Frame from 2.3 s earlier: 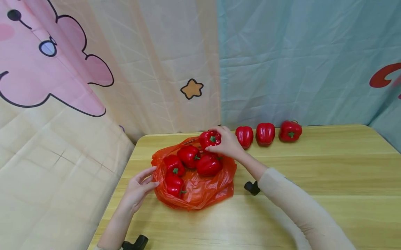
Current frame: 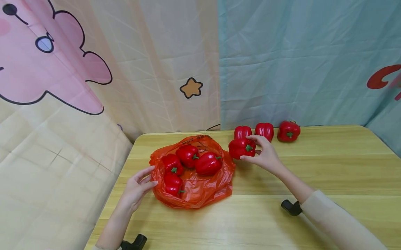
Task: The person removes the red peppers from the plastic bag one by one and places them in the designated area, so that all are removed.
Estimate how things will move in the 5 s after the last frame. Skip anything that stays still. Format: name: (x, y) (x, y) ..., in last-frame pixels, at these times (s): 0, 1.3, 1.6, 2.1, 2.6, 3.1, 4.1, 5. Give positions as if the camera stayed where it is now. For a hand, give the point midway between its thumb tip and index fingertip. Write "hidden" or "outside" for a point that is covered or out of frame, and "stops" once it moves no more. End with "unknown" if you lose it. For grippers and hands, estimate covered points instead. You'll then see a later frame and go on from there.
red bell pepper: (242, 149) (250, 155) (251, 156) (251, 157) (248, 157) (247, 158) (243, 159) (244, 160)
right hand: (244, 148) (251, 155) (251, 156) (252, 158) (249, 159) (247, 160) (247, 156) (218, 155)

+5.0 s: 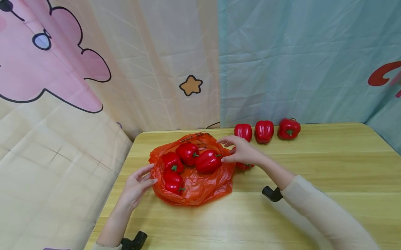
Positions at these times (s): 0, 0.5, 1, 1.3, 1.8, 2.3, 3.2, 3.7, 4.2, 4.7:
red bell pepper: (208, 161) (208, 161) (207, 161) (207, 161) (207, 161) (206, 161) (204, 157) (204, 152) (212, 146) (227, 143)
right hand: (218, 153) (206, 158) (206, 160) (205, 161) (204, 161) (204, 160) (203, 156) (205, 151) (213, 145) (228, 143)

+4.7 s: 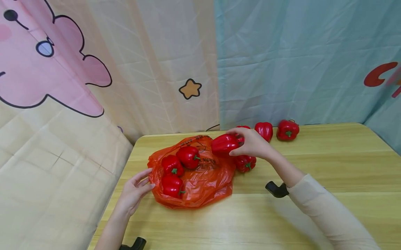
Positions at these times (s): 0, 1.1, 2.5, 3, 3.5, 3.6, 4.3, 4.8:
red bell pepper: (226, 144) (248, 141) (267, 148) (267, 151) (266, 152) (266, 152) (263, 150) (264, 149)
right hand: (227, 144) (252, 139) (271, 146) (272, 149) (270, 149) (269, 149) (270, 147) (262, 142)

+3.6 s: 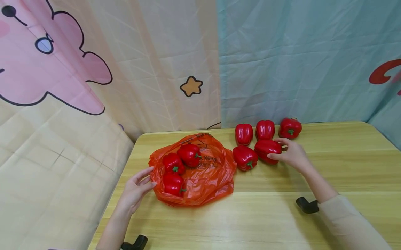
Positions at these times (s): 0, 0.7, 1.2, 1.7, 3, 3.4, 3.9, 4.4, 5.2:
right hand: (271, 148) (271, 146) (264, 140) (237, 146) (175, 182) (170, 185) (169, 187) (170, 186) (179, 181)

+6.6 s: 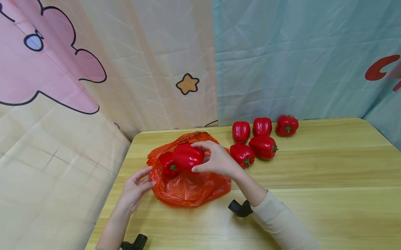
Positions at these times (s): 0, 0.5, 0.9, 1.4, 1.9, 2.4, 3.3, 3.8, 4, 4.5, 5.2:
red bell pepper: (189, 156) (195, 150) (202, 144) (214, 139) (231, 133) (248, 133) (286, 135) (292, 142) (294, 144) (293, 146) (290, 145)
right hand: (190, 158) (197, 151) (205, 145) (218, 140) (234, 133) (253, 132) (290, 134) (296, 141) stops

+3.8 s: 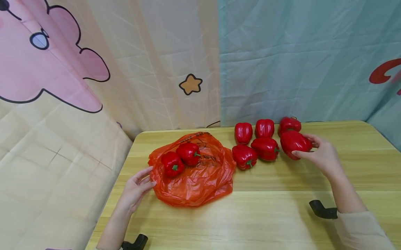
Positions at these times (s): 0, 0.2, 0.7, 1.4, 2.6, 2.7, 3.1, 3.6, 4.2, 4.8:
right hand: (299, 143) (299, 145) (299, 146) (299, 144) (266, 121) (259, 122) (236, 128) (218, 131) (201, 138) (191, 142)

